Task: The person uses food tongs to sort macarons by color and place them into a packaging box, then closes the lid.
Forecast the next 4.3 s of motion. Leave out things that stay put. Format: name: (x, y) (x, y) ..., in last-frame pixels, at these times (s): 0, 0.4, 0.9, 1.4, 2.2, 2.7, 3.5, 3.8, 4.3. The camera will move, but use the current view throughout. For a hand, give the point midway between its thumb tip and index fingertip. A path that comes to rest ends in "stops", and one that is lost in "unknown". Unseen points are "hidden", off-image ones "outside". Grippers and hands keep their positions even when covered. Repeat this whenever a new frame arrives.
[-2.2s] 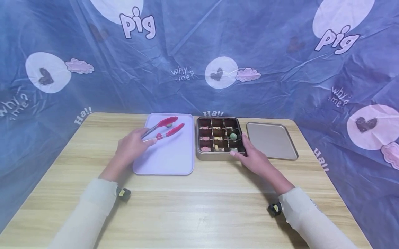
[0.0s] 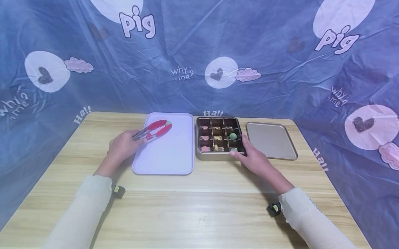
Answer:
red and steel food tongs: (148, 133) (148, 133) (153, 131) (163, 127) (189, 124) (202, 123) (208, 124) (208, 125) (202, 123)
green macaron: (169, 123) (170, 122) (176, 120) (188, 117) (212, 116) (224, 119) (230, 128) stops
left hand: (144, 135) (145, 134) (150, 132) (161, 128) (188, 125) (202, 123) (207, 123) (207, 123) (201, 123)

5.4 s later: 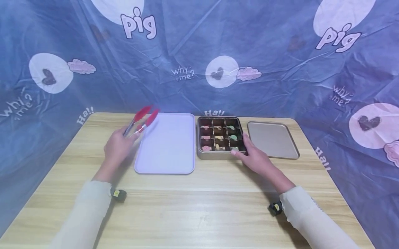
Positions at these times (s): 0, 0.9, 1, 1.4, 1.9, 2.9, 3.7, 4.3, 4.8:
red and steel food tongs: (135, 128) (115, 134) (114, 135) (115, 136) (115, 136) stops
left hand: (134, 129) (117, 141) (117, 142) (118, 143) (113, 134) (192, 132) (271, 159) (267, 153) (264, 152)

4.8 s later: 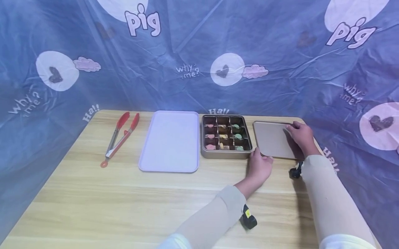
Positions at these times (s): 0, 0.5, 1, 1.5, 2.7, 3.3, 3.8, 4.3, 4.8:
square gold tin lid: (279, 140) (281, 141) (282, 142) (284, 141) (257, 132) (234, 130) (228, 130) (229, 129) (229, 123)
left hand: (270, 152) (271, 153) (270, 152) (269, 150) (239, 141) (213, 145) (207, 144) (207, 144) (206, 138)
right hand: (297, 122) (303, 122) (300, 124) (302, 125) (281, 113) (260, 108) (255, 107) (257, 106) (259, 98)

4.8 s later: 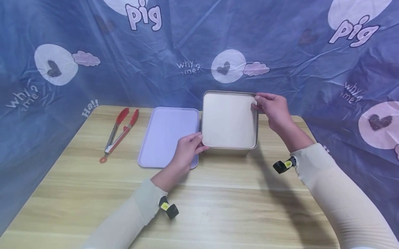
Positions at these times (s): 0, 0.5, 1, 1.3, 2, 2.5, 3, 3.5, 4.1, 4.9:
square gold tin lid: (230, 120) (231, 115) (233, 112) (233, 111) (230, 121) (228, 124) (226, 125) stops
left hand: (206, 135) (206, 131) (205, 125) (205, 118) (207, 106) (208, 104) (208, 106) stops
right hand: (261, 95) (267, 88) (271, 87) (275, 91) (266, 122) (258, 131) (254, 134) (254, 135) stops

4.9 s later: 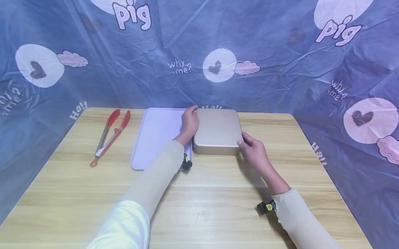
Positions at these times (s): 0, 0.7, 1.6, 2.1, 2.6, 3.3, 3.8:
left hand: (199, 107) (201, 106) (201, 106) (200, 106) (202, 105) (215, 123) (217, 122)
right hand: (245, 136) (239, 110) (238, 111) (236, 110) (233, 113) (227, 123) (228, 119)

